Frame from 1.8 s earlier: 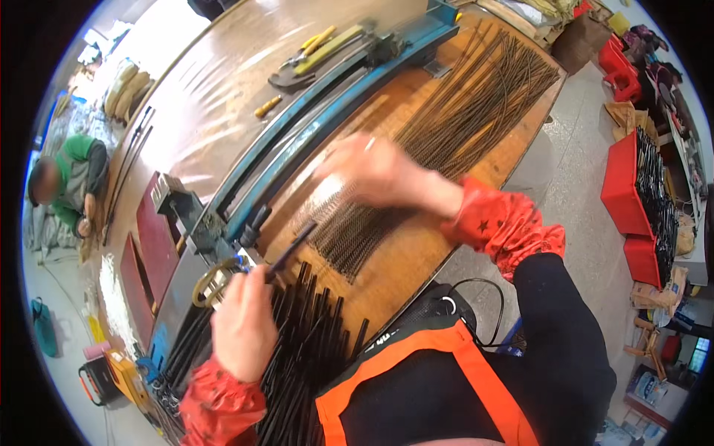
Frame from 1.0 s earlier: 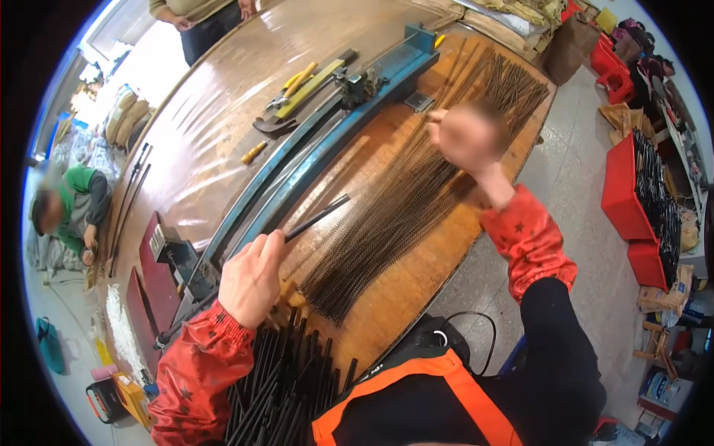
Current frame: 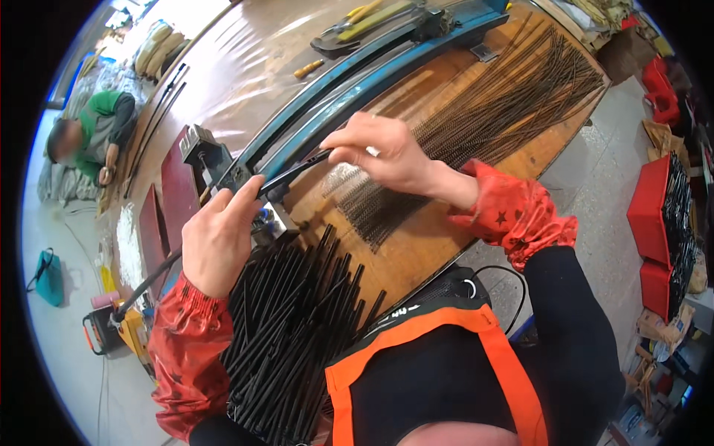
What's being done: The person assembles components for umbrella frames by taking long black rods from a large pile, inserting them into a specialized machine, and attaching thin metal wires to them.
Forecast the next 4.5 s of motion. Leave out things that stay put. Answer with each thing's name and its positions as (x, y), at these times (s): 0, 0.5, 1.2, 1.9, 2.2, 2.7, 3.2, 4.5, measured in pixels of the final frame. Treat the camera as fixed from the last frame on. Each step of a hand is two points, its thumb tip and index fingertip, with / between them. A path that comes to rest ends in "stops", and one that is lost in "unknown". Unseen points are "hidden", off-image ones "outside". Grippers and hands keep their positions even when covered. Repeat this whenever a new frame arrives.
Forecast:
black umbrella shaft: (212, 226) (146, 255) (148, 317) (175, 267) (179, 254) (181, 256) (183, 251) hidden
long thin coil spring: (363, 139) (277, 90) (181, 119) (314, 95) (319, 87) (272, 133) hidden hidden
black machine lever: (279, 192) (279, 192) (279, 192) (279, 192) (279, 192) (279, 192) (288, 187) (290, 178)
left hand: (250, 208)/(258, 180) (156, 231)/(152, 218) (148, 296)/(141, 291) (202, 227)/(199, 214) (216, 199)/(213, 198) (215, 204)/(214, 209) (204, 208)/(203, 205) (268, 307)/(264, 302)
right hand: (334, 161)/(326, 146) (384, 104)/(373, 92) (202, 191)/(200, 182) (368, 44)/(366, 42) (370, 47)/(374, 43) (331, 122)/(305, 114) (311, 179)/(303, 170) (354, 178)/(345, 167)

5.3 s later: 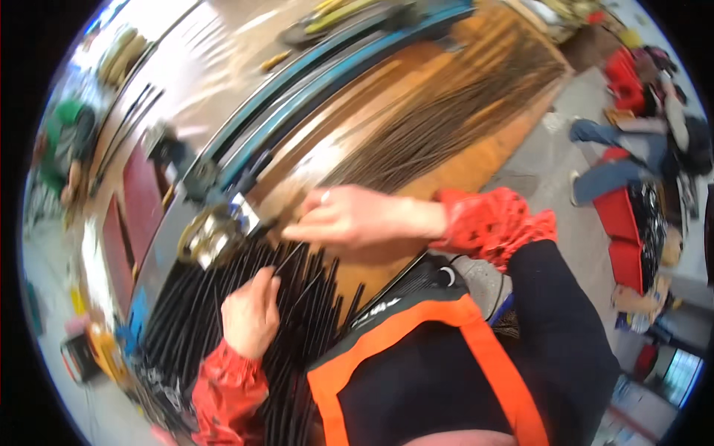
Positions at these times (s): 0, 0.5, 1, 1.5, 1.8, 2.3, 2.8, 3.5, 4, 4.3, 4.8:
black umbrella shaft: (240, 318) (197, 193) (177, 207) (147, 252) (102, 276) (127, 325) (133, 320) (141, 264) (149, 257) (151, 245) (148, 245)
long thin coil spring: (390, 162) (385, 73) (349, 102) (255, 106) (217, 77) (150, 103) (244, 101) (282, 77) (247, 115) hidden hidden
left hand: (275, 282)/(272, 272) (229, 171)/(236, 141) (205, 192)/(212, 164) (166, 213)/(162, 190) (105, 234)/(100, 227) (126, 300)/(119, 293) (145, 278)/(138, 274) (183, 191)/(180, 189) (182, 200)/(181, 200) (180, 194)/(176, 198) (182, 186)/(175, 191)
right hand: (324, 233)/(292, 230) (384, 77)/(386, 48) (310, 119)/(296, 76) (302, 109)/(288, 85) (266, 102)/(263, 101) (173, 199)/(173, 192) (314, 44)/(312, 45) (346, 33)/(348, 27) (321, 82)/(291, 65) (297, 151)/(281, 137) (305, 181)/(293, 157)

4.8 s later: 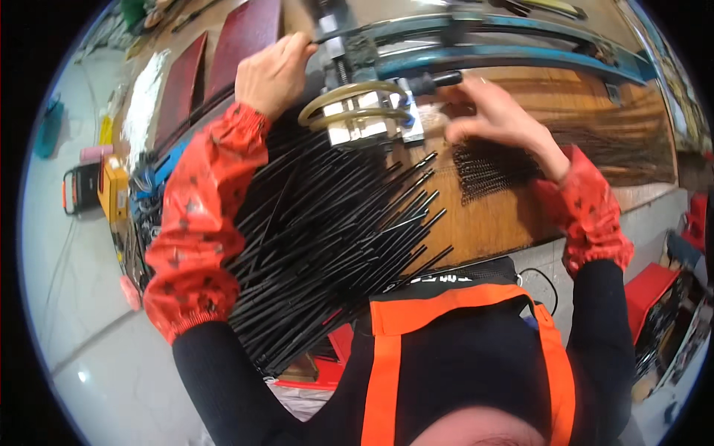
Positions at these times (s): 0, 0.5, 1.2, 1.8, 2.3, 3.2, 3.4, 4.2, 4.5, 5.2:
black umbrella shaft: hidden hidden (319, 205) (346, 193) (365, 63) (320, 76) (204, 48) (161, 152) (154, 154) (216, 102)
long thin coil spring: hidden hidden (564, 144) (570, 153) (581, 104) (528, 62) outside outside outside (470, 20)
left hand: (315, 48)/(303, 49) (307, 191)/(299, 189) (402, 180)/(394, 170) (408, 173)/(403, 163) (440, 82)/(492, 54) (365, 67)/(397, 38) (224, 34)/(235, 2) (182, 115)/(174, 100) (172, 124)/(164, 109) (303, 60)/(298, 48)
right hand: (450, 121)/(449, 91) (460, 124)/(475, 114) (452, 166)/(453, 154) (467, 164)/(457, 128) (519, 81)/(526, 55) (507, 76)/(513, 48) (528, 68)/(526, 58) (297, 12)/(293, 13) (279, 65)/(292, 56) (562, 29)/(562, 28)

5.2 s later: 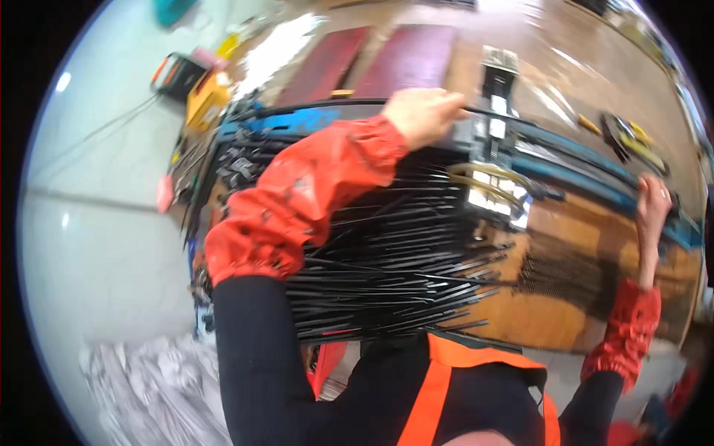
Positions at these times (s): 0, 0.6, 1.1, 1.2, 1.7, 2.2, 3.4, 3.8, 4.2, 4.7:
black umbrella shaft: (374, 101) (371, 100) (399, 105) (397, 105) (399, 93) hidden hidden hidden hidden hidden
black umbrella shaft: hidden hidden hidden hidden hidden hidden (320, 256) (324, 236) (430, 233) (449, 241)
long thin coil spring: hidden hidden hidden hidden hidden hidden hidden hidden (614, 282) (619, 264)
left hand: (459, 116)/(458, 103) (466, 116)/(461, 106) (463, 111)/(454, 107) (457, 110)/(456, 100) (451, 98)/(450, 95) (452, 247)/(442, 245) (380, 262)/(383, 236) (395, 249)/(404, 224) (475, 251)/(501, 235) (477, 247)/(508, 235)
right hand: (644, 180)/(644, 179) (644, 182)/(646, 179) (575, 207)/(581, 190) (564, 204)/(568, 184) (546, 230)/(558, 213) (542, 235)/(546, 224) (545, 228)/(552, 236) (545, 235)/(546, 240) (537, 258)/(537, 244) (547, 265)/(558, 252)

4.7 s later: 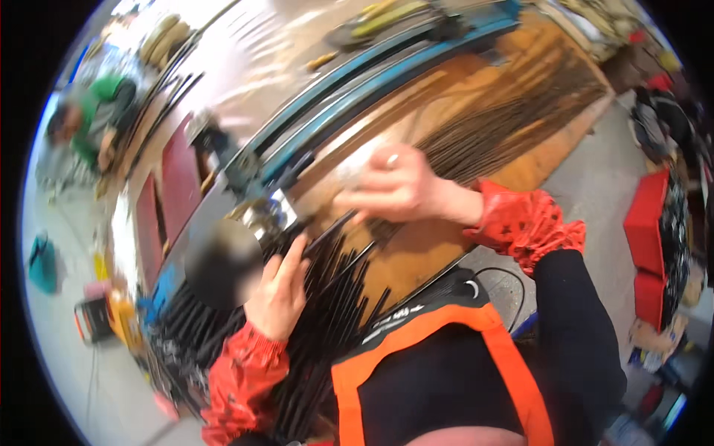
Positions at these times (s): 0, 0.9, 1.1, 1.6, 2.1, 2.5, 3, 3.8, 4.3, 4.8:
black umbrella shaft: (268, 288) (234, 168) (227, 178) (201, 218) (130, 269) (147, 298) (155, 291) (174, 248) (183, 232) (184, 231)
long thin coil spring: (424, 128) (393, 82) (373, 101) (321, 102) (234, 50) (186, 94) (275, 110) (317, 86) (281, 125) hidden
left hand: (298, 264)/(302, 234) (248, 166)/(262, 135) (238, 173)/(252, 140) (216, 196)/(224, 164) (136, 243)/(126, 233) (152, 277)/(143, 271) (170, 268)/(163, 258) (222, 185)/(216, 183) (218, 187)/(215, 191) (216, 187)/(212, 189)
right hand: (360, 213)/(348, 198) (369, 117)/(363, 91) (374, 123)/(362, 98) (358, 116)/(347, 96) (202, 166)/(206, 159) (195, 180)/(200, 173) (339, 63)/(334, 64) (378, 45)/(381, 39) (344, 137)/(332, 125) (314, 164)/(311, 151)

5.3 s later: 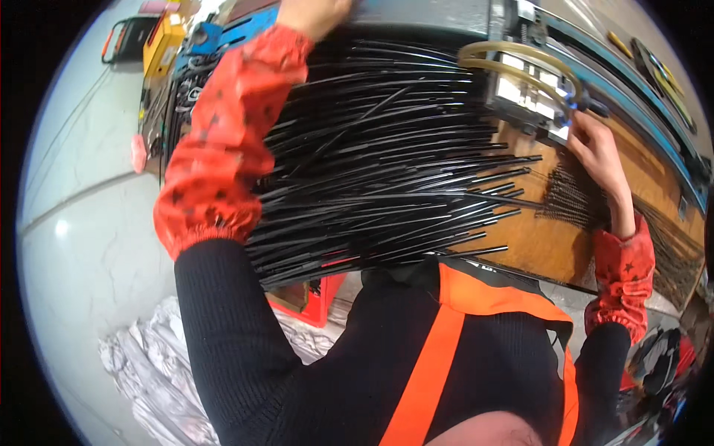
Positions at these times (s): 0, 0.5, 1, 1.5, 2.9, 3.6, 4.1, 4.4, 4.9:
black umbrella shaft: hidden (317, 131) (433, 143) (480, 149) (619, 110) (582, 51) outside outside (251, 2)
long thin coil spring: hidden hidden (640, 218) (638, 228) (663, 214) (660, 172) (633, 91) (619, 28) hidden
left hand: outside (371, 127)/(376, 107) (495, 157)/(518, 144) (512, 165)/(538, 150) (627, 137)/(646, 144) (585, 66)/(618, 78) (530, 9)/(569, 9) unknown
right hand: (570, 134)/(574, 132) (577, 139)/(575, 137) (562, 178)/(565, 171) (570, 183)/(591, 157) (674, 204)/(682, 202) (654, 177)/(664, 162) (649, 147)/(652, 130) (615, 71)/(609, 66) outside

